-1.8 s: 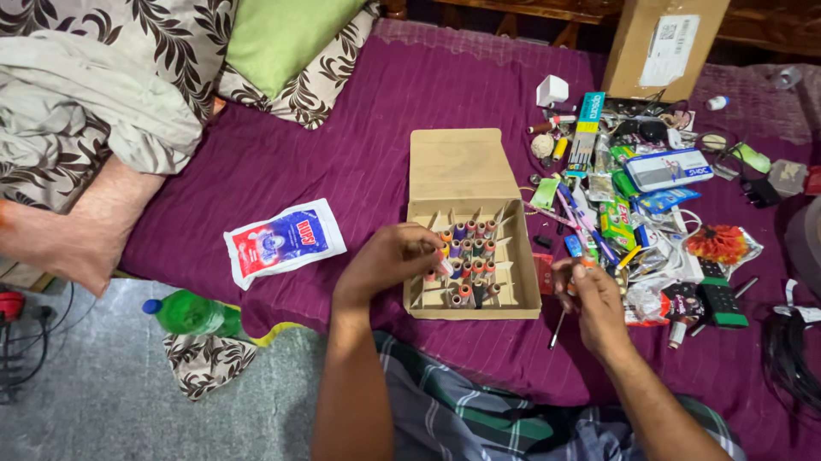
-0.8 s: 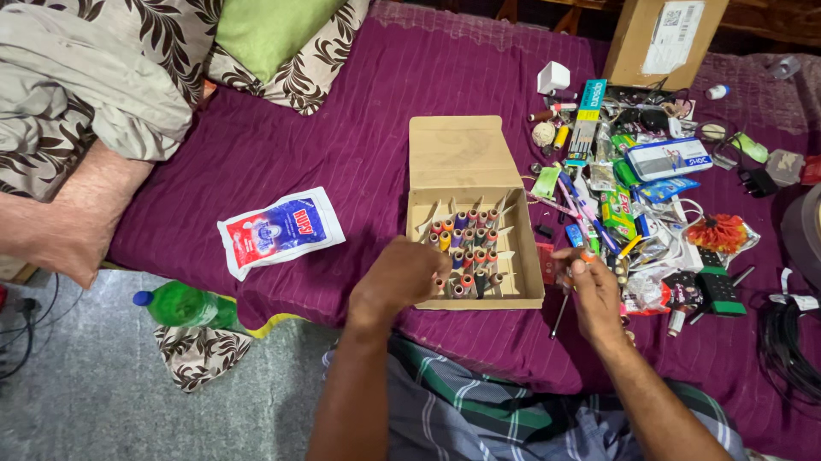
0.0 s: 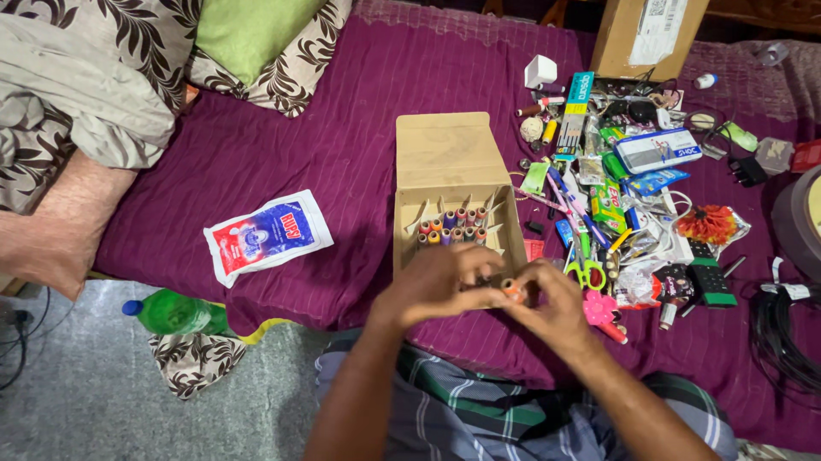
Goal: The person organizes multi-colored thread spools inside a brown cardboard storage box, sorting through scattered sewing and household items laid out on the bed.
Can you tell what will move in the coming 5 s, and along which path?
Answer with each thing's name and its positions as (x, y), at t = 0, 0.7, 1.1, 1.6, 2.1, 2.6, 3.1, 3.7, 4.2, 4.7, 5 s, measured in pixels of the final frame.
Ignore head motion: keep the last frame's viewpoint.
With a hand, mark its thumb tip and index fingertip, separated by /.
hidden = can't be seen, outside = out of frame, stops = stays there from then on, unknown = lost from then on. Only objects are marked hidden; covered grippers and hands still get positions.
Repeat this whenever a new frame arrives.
orange thread spool: (512, 289) hidden hidden hidden hidden (425, 287) stops
left hand: (500, 303)/(495, 271) (436, 283)/(437, 272) (437, 286)/(437, 274) (436, 291)/(444, 281) (434, 290)/(438, 278) (417, 201)/(414, 202) (422, 200)/(416, 198) (426, 200)/(423, 198) (426, 197)/(420, 195) (430, 188)/(424, 189) (431, 188)/(426, 185)
right hand: (501, 299)/(519, 283) (523, 273)/(533, 252) (534, 266)/(542, 247) (539, 263)/(546, 246) (539, 263)/(545, 247) (562, 244)/(565, 229) (519, 279)/(529, 244) (500, 280)/(512, 239) (525, 254)/(528, 226) (552, 161)/(558, 136) (559, 150)/(563, 130)

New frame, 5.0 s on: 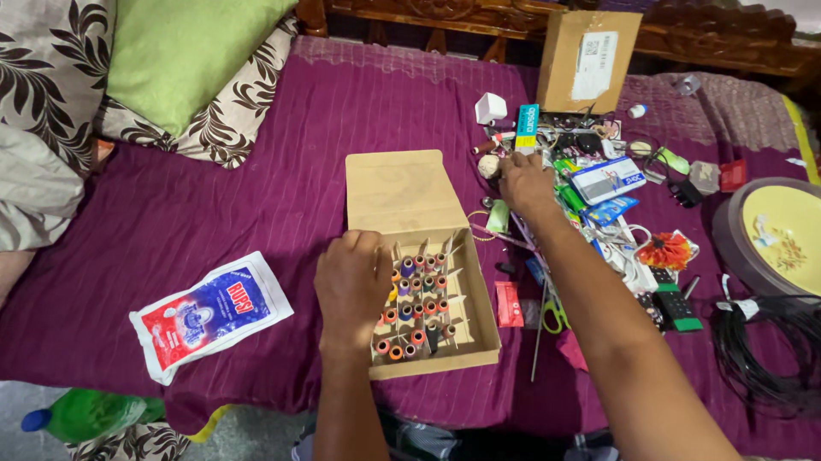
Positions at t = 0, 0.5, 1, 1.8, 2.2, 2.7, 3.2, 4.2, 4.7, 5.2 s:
yellow thread spool: hidden hidden hidden (488, 131) (485, 169) (481, 220) (476, 275) stops
mauve thread spool: (504, 136) (504, 136) (504, 136) (482, 137) (462, 164) (496, 179) (486, 224) (483, 237) stops
teal Apsara pencil box: (526, 131) (526, 131) (526, 131) (526, 131) (526, 131) (526, 131) (526, 131) (475, 118) (465, 145) (465, 145)
left hand: (385, 245)/(379, 242) (397, 252)/(388, 249) (406, 252)/(399, 253) (407, 249)/(401, 251) (399, 245)/(392, 249) (394, 245)/(387, 246) (397, 249)/(390, 248) (404, 253)/(393, 256) (405, 253)/(394, 256) (407, 255)/(397, 250)
right hand: (504, 183)/(505, 163) (510, 167)/(510, 155) (507, 123)/(505, 115) (481, 148)/(486, 125) (465, 168)/(472, 158) (496, 190)/(501, 173) (480, 238)/(483, 217) (479, 159)/(486, 133) (490, 155)/(504, 141) (487, 170)/(496, 152)

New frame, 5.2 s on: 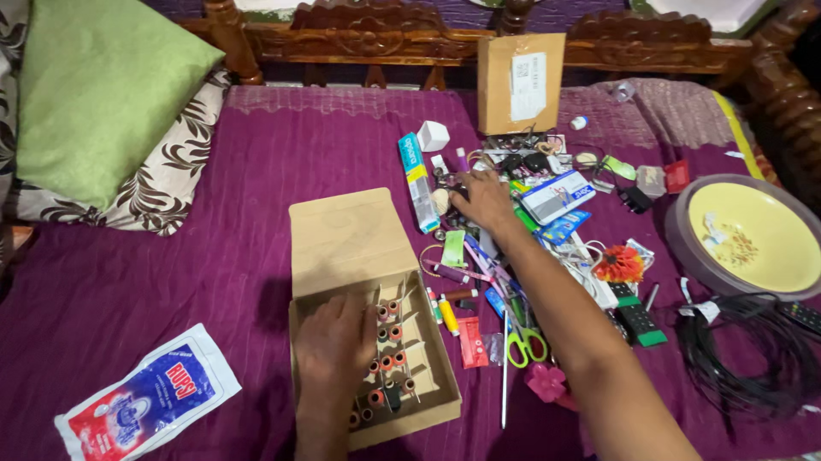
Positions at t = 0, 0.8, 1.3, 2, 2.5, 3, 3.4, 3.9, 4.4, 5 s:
yellow thread spool: (448, 315) (448, 315) (448, 315) (448, 315) (448, 315) (448, 315) (448, 315) (448, 315) (447, 311) (469, 286)
purple thread spool: (462, 160) (511, 173) (441, 257) stops
blue and white Doms box: (557, 196) (557, 196) (585, 187) (617, 214) stops
blue plastic packet: (563, 227) (563, 227) (575, 227) (589, 228) (594, 232) stops
left hand: (373, 307)/(362, 303) (372, 306)/(362, 310) (375, 304)/(363, 308) (374, 305)/(362, 304) (369, 305)/(357, 307) (365, 312)/(353, 310) (353, 313)/(342, 314) (311, 309)/(311, 305) (293, 305)/(292, 303) (270, 308)/(272, 307)
right hand: (453, 196)/(460, 176) (522, 175)/(526, 170) (526, 234)/(534, 201) (575, 236)/(586, 216) (494, 336)/(488, 296) (467, 338)/(464, 294) (484, 331)/(484, 294) (547, 274)/(537, 260) (451, 329)/(450, 292) (479, 298)/(478, 278)

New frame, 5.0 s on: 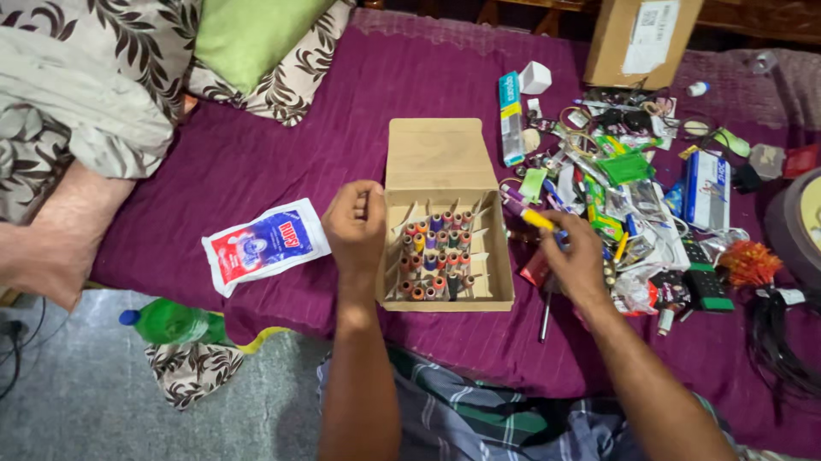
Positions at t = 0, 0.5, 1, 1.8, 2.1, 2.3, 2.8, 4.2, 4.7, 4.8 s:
yellow thread spool: (538, 220) (494, 256) (486, 240) (461, 247) (493, 270) (493, 263) hidden (478, 257) stops
brown thread spool: (525, 234) (525, 234) (525, 234) (525, 234) (525, 234) (525, 234) (525, 234) (540, 227) (498, 266) (491, 270)
left hand: (374, 188)/(375, 188) (474, 263)/(483, 235) (475, 248)/(475, 227) (457, 246)/(461, 226) (492, 278)/(499, 264) (495, 271)/(497, 255) (484, 274)/(482, 263) (427, 201)/(425, 199) stops
right hand: (545, 234)/(547, 217) (509, 264)/(503, 250) (520, 251)/(515, 240) (529, 255)/(526, 246) (547, 241)/(543, 233) (565, 227)/(560, 220) (578, 225)/(578, 208) (552, 234)/(556, 223) (515, 272)/(515, 259) (507, 275)/(508, 261)

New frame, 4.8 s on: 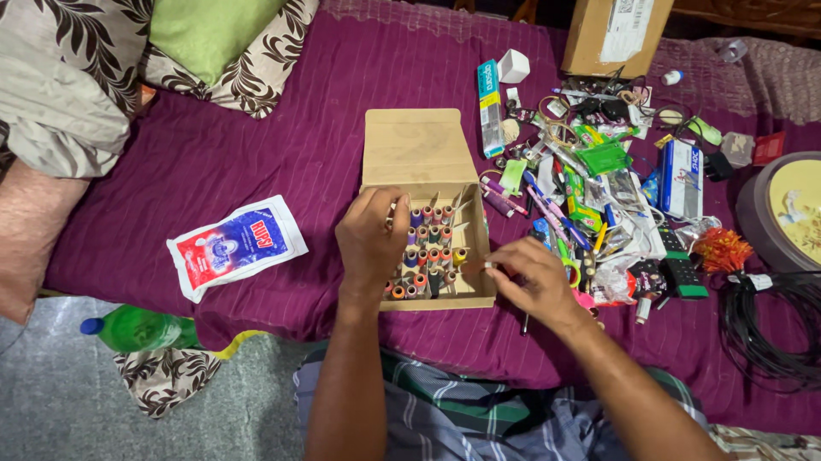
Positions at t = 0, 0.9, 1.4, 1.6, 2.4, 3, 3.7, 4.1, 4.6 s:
brown thread spool: (475, 268) (458, 266) stops
red-pink thread spool: hidden hidden (486, 230) (486, 230) hidden hidden (505, 261) (479, 279) hidden
left hand: (402, 196)/(399, 194) (412, 200)/(407, 199) (411, 200)/(408, 197) (415, 202)/(412, 200) stops
right hand: (491, 271)/(492, 258) (469, 276)/(477, 257) (540, 210)/(537, 199) (504, 243)/(498, 219) (490, 259)/(486, 229) (495, 251)/(495, 226) (509, 263)/(508, 254) (486, 288)/(495, 277) (471, 292)/(477, 278)

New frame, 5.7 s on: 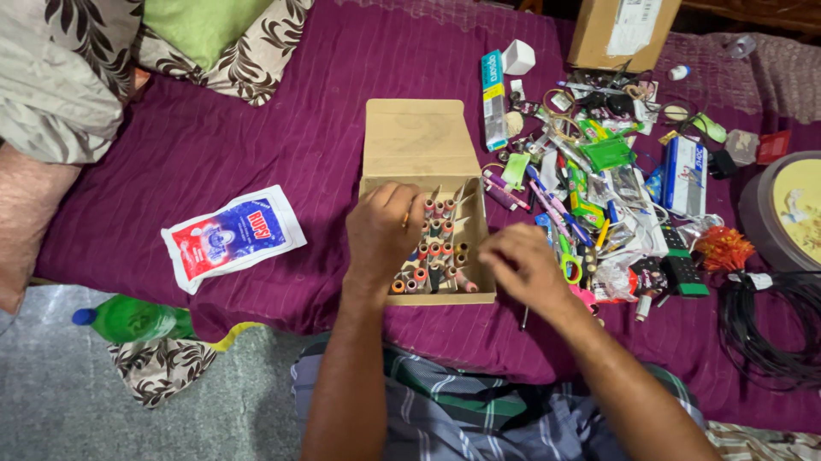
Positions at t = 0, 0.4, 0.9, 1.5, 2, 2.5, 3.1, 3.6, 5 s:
green thread spool: hidden hidden hidden hidden hidden (478, 239) (456, 227) hidden hidden
left hand: (421, 196)/(418, 196) (422, 197)/(416, 196) (423, 200)/(420, 199) (421, 198)/(418, 199) (420, 197)/(416, 196) (482, 259)/(479, 221) (426, 238)/(433, 214) (418, 250)/(422, 229) (415, 252)/(420, 230)
right hand: (487, 259)/(485, 249) (539, 211)/(535, 203) (467, 330)/(461, 281) (464, 329)/(467, 285) (489, 311)/(461, 272) (484, 247)/(483, 225) (474, 259)/(466, 233) (484, 272)/(469, 235) (484, 254)/(471, 242)

